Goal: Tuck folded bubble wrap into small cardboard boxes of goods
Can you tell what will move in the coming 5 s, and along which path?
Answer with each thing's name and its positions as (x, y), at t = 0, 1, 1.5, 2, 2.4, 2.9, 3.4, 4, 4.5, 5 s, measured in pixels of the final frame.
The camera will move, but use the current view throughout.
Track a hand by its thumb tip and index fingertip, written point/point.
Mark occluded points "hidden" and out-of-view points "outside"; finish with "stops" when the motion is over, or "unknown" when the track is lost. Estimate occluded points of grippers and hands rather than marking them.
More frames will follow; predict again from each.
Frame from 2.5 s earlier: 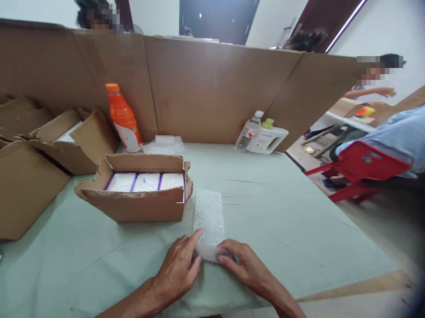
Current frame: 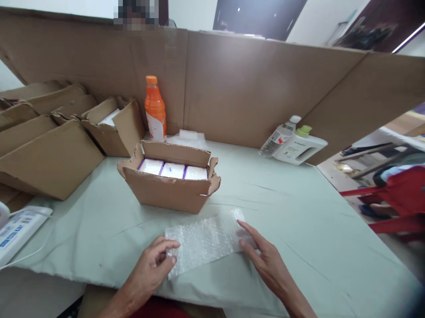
open cardboard box of purple-edged tissue packs: (170, 179) (170, 179) (170, 179) (170, 179) (173, 178) (168, 180) (83, 165) (76, 159) stops
long folded bubble wrap sheet: (205, 241) (181, 165) (181, 170) (76, 155) stops
left hand: (174, 253)/(179, 246) (139, 161)/(132, 168) (148, 154)/(147, 154) (132, 155)/(143, 153) (137, 186)/(134, 172) (138, 212)/(130, 194) (96, 208)/(70, 199) (114, 213)/(113, 203) (132, 171)/(134, 160) (136, 170)/(137, 160)
right hand: (241, 239)/(235, 223) (205, 163)/(214, 175) (203, 155)/(212, 165) (209, 157)/(206, 165) (197, 199)/(201, 187) (188, 190)/(194, 186) (123, 172)/(124, 157) (126, 175)/(124, 165) (140, 161)/(141, 159) (123, 149)/(126, 144)

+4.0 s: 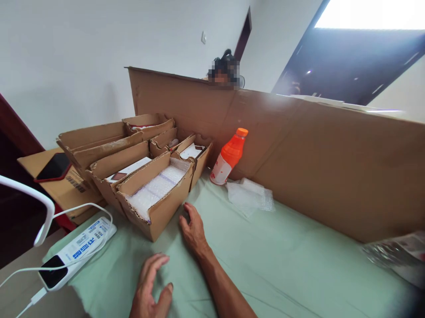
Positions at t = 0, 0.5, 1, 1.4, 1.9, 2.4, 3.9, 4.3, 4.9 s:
long folded bubble wrap sheet: (156, 189) (156, 189) (156, 189) (150, 190) (150, 198) (234, 169) hidden (245, 181) (241, 182)
left hand: (166, 276)/(165, 256) (190, 218)/(194, 204) (191, 215)/(195, 203) (192, 217)/(197, 209) (191, 217)/(198, 211) (192, 217)/(199, 212) (194, 218)/(201, 214) stops
right hand: (182, 218)/(181, 205) (200, 208)/(198, 202) (197, 197)/(199, 190) (155, 180)/(170, 176) (159, 184)/(161, 184) (246, 164)/(250, 168) (173, 160)/(181, 164) (173, 153)/(184, 164) (265, 169)/(256, 182)

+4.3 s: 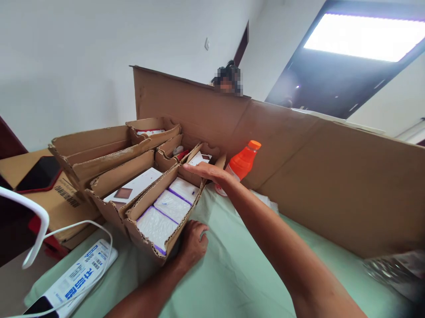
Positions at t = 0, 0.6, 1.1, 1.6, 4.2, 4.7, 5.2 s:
long folded bubble wrap sheet: (264, 201) (255, 200) (246, 205) stops
small folded bubble wrap piece: hidden hidden hidden hidden hidden (158, 160) (260, 181)
right hand: (183, 165)/(193, 177) (282, 188)/(270, 200) (246, 208)/(246, 207) (203, 175)/(197, 173) (151, 170)/(152, 167) (173, 158)/(166, 154) (275, 202)/(282, 191)

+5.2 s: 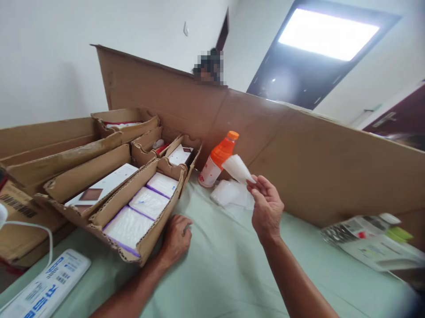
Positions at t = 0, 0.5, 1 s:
small folded bubble wrap piece: (238, 170) (247, 196) (238, 190)
right hand: (250, 188)/(256, 178) (245, 208)/(247, 201) (222, 191)/(220, 186)

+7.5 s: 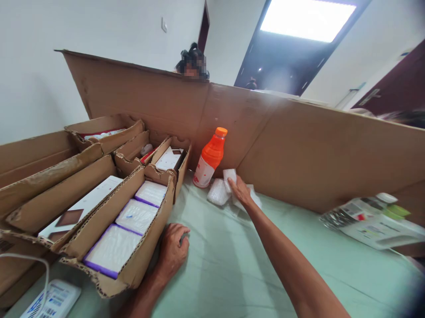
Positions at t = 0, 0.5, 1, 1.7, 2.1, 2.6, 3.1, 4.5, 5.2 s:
curled bubble wrap piece: (230, 180) (234, 180) (238, 189) (232, 183) (231, 178) stops
right hand: (231, 177)/(232, 177) (233, 179)/(235, 178) (243, 194)/(244, 189) (236, 194)/(238, 189) (236, 199)/(237, 193) (231, 200)/(231, 194) (232, 200)/(232, 195) (144, 149)/(146, 153) (146, 152)/(147, 152)

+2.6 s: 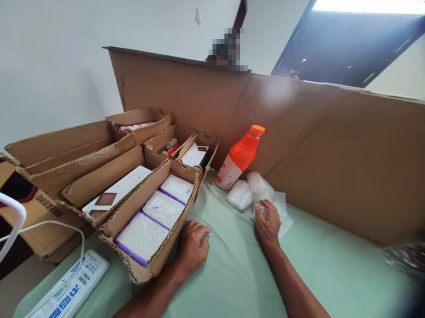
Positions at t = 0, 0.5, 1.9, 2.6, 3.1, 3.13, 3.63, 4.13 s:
right hand: (257, 208)/(258, 201) (259, 208)/(259, 202) (170, 144)/(171, 147) (171, 147)/(172, 146) unknown

